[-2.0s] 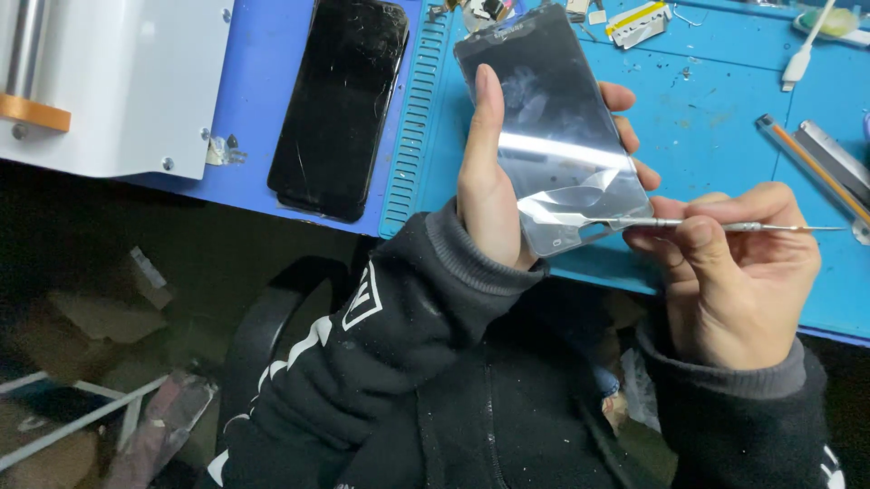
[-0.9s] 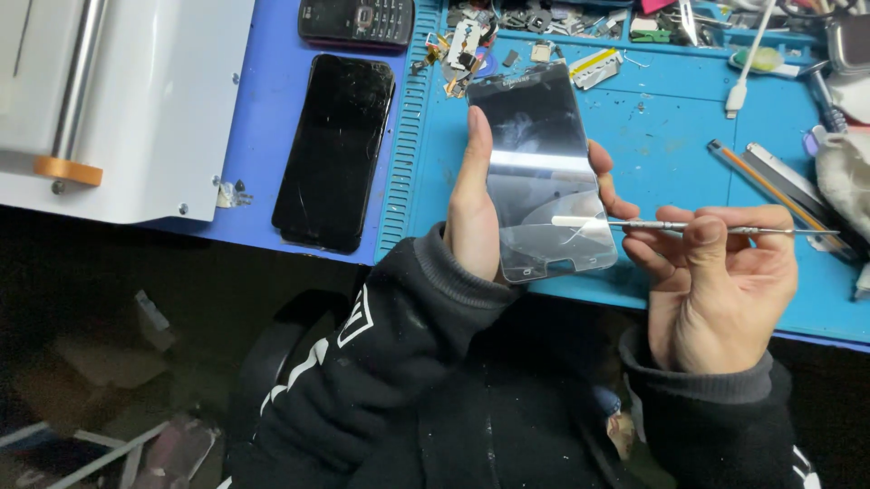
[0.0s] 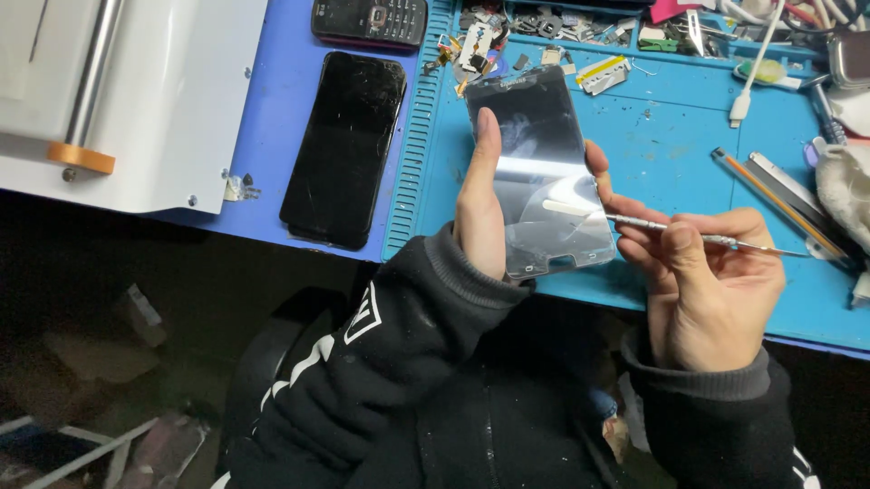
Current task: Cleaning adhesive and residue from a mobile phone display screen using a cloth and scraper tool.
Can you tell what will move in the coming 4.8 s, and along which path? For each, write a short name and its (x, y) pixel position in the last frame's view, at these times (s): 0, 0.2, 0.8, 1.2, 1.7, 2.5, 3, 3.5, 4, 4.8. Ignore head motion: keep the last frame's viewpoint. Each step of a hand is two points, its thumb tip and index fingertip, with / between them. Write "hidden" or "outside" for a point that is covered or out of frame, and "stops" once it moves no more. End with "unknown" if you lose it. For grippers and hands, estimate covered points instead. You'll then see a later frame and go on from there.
black phone display panel: (540, 173) (543, 172) (557, 176) (563, 176) (567, 180) (580, 197) (562, 199) (567, 201) stops
cracked clear screen protector: (540, 173) (543, 172) (557, 176) (563, 176) (567, 180) (580, 197) (562, 199) (567, 201) stops
thin metal scraper tool: (677, 231) (671, 232) (653, 236) (689, 228) (709, 222) (735, 222) (701, 222) (683, 220) (670, 223) (656, 219)
left hand: (473, 111)/(592, 168) (476, 110)/(599, 163) (488, 110)/(614, 169) (493, 112)/(625, 170) (512, 113)/(622, 170) (479, 93)/(633, 127) (450, 105)/(602, 137) (460, 99)/(609, 140) (462, 100)/(612, 142) (469, 101)/(611, 158)
right hand: (682, 221)/(685, 233) (676, 225)/(683, 230) (652, 233)/(670, 240) (695, 223)/(716, 232) (718, 220)/(730, 224) (746, 217)/(754, 214) (702, 218)/(718, 217) (682, 218)/(690, 216) (666, 223)/(678, 220) (654, 218)/(673, 216)

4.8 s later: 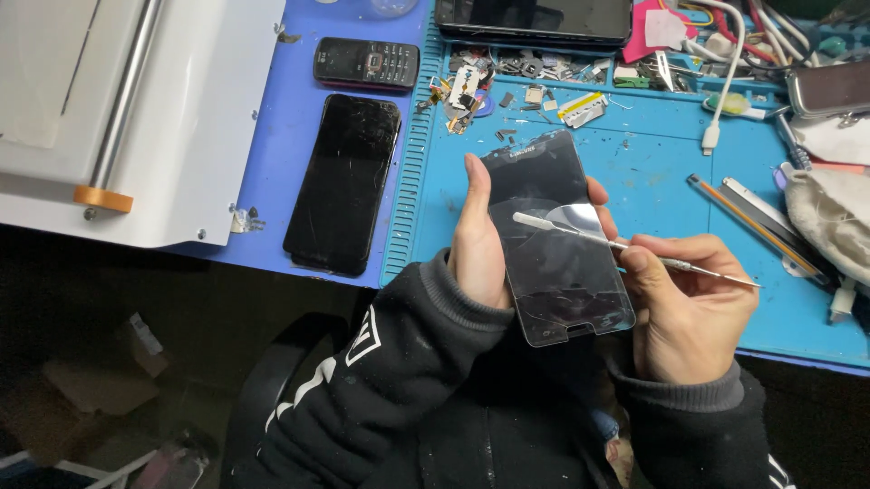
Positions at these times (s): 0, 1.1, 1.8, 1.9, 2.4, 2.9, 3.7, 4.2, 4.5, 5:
black phone display panel: (555, 238) (546, 236) (554, 242) (554, 244) (559, 249) (558, 247) (553, 249) (556, 253) (559, 256) (566, 263)
cracked clear screen protector: (555, 239) (546, 237) (554, 243) (554, 244) (559, 250) (558, 249) (553, 251) (555, 255) (559, 256) (566, 265)
thin metal scraper tool: (636, 251) (688, 249) (656, 245) (655, 247) (631, 243) (676, 244) (709, 245) (689, 241) (679, 240) (651, 237)
left hand: (459, 150)/(589, 198) (454, 151)/(585, 192) (464, 152)/(598, 201) (464, 151)/(603, 205) (468, 151)/(605, 208) (484, 151)/(611, 216) (480, 149)/(612, 192) (492, 147)/(624, 188) (500, 147)/(634, 183) (514, 149)/(631, 177)
right hand: (634, 251)/(652, 248) (691, 240)/(702, 250) (653, 245)/(669, 244) (650, 246)/(665, 244) (629, 243)/(642, 239) (678, 239)/(688, 243) (717, 242)/(725, 241) (687, 234)/(694, 232) (672, 235)/(680, 231) (640, 237)/(648, 228)

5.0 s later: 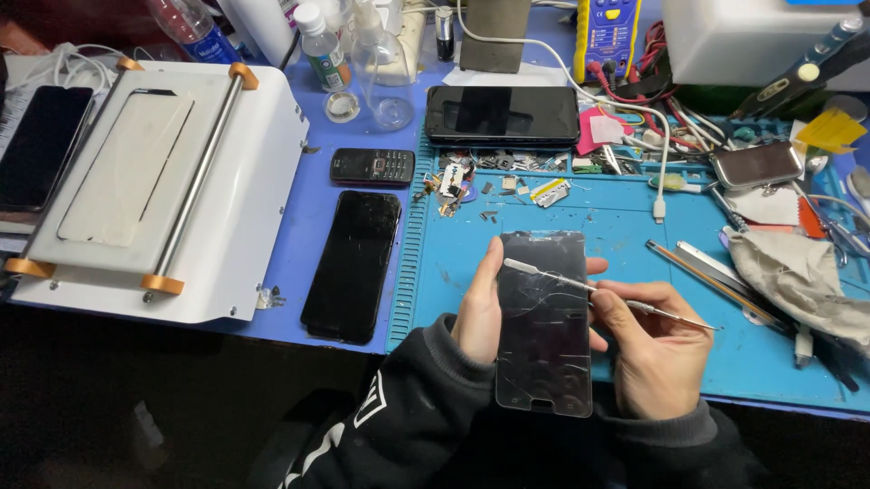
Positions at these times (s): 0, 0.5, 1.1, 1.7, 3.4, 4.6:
black phone display panel: (544, 322) (540, 317) (540, 316) (535, 310) (518, 305) (524, 303)
cracked clear screen protector: (544, 323) (540, 319) (540, 317) (541, 317) outside hidden
thin metal scraper tool: (613, 296) (640, 292) (614, 295) (627, 292) hidden hidden
left hand: (490, 232)/(585, 248) (482, 229)/(593, 267) (483, 231)/(585, 266) (508, 241)/(574, 258) (521, 266)/(543, 265) (454, 242)/(550, 253)
right hand: (604, 297)/(609, 288) (638, 290)/(646, 288) (611, 292)/(620, 288) (628, 288)/(638, 283) outside unknown

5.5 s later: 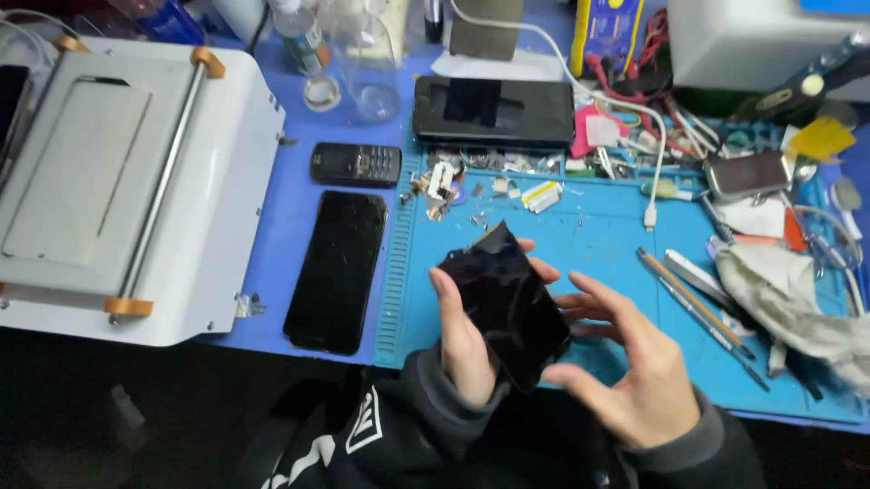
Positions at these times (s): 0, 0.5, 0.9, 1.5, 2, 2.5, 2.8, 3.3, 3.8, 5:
black phone display panel: (506, 306) (628, 273) (612, 318) (581, 351) (566, 346) (558, 346) (559, 344) (552, 344) (555, 341) (547, 325)
off-white cleaning cloth: (792, 299) (792, 299) (792, 299) (792, 299) (792, 299) (792, 299) (792, 299) (792, 299) (792, 299) outside
left hand: (429, 270)/(533, 244) (572, 354)/(522, 239) (546, 338)/(557, 295) (521, 408)/(552, 384) (424, 360)/(454, 330) (510, 315)/(514, 271) (510, 322)/(514, 261) (518, 320)/(523, 268) (508, 312)/(505, 269) (565, 420)/(577, 390)
right hand: (559, 359)/(582, 275) (607, 347)/(687, 251) (633, 368)/(660, 291) (622, 409)/(608, 333) (604, 395)/(593, 341) (602, 384)/(585, 354) (598, 398)/(584, 357) (595, 395)/(582, 340) (603, 392)/(591, 337) (822, 439)/(818, 413)

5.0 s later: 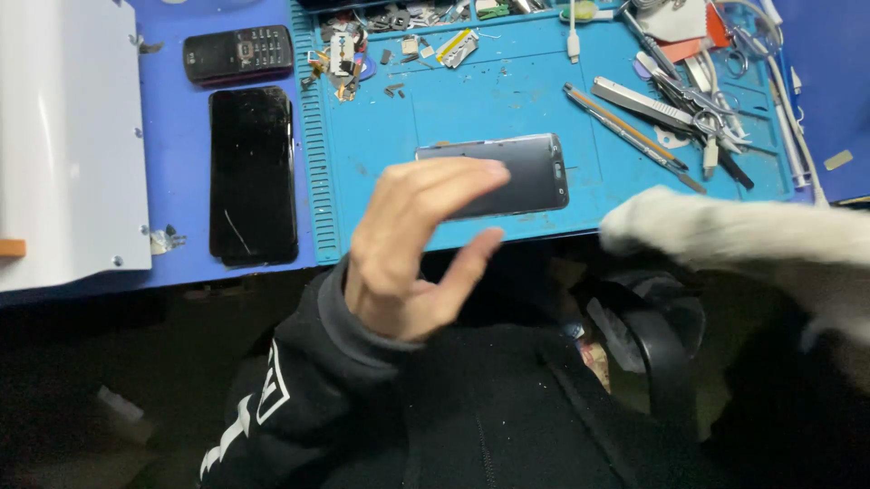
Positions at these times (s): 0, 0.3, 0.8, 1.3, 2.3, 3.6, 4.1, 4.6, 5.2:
off-white cleaning cloth: (741, 238) (465, 215) (397, 252) (349, 242) (243, 279) (234, 267) (224, 271) (216, 260) (421, 228)
clear plastic spray bottle: hidden hidden outside outside hidden (92, 421) outside outside hidden
left hand: (486, 224)/(485, 169) (465, 242)/(429, 142) (323, 277)/(326, 228) (303, 237)/(324, 237) (158, 253)/(130, 185) (40, 286)/(142, 190) (68, 275)/(152, 210) (32, 249)/(139, 185) (269, 178)/(347, 131)
right hand: (715, 185)/(711, 162) (502, 149)/(483, 120) (424, 230)/(414, 211) (346, 166)/(353, 145) unknown

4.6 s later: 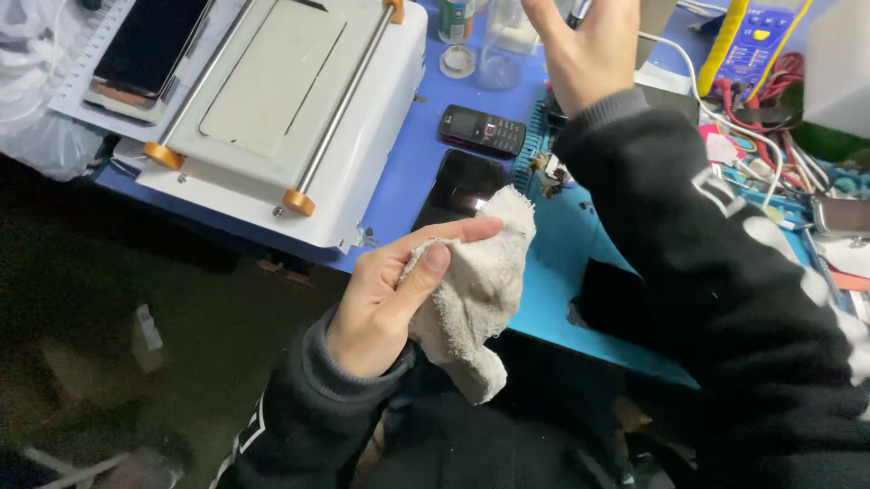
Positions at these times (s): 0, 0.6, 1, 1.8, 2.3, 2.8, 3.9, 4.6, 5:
off-white cleaning cloth: (473, 292) (651, 351) (691, 360) (845, 428) (844, 429) (744, 342) (736, 340) (717, 332) (733, 337)
left hand: (446, 247)/(496, 228) (633, 278)/(672, 264) (693, 288)/(723, 284) (753, 400)/(766, 372) (745, 456)/(728, 447) (692, 363)/(703, 339) stops

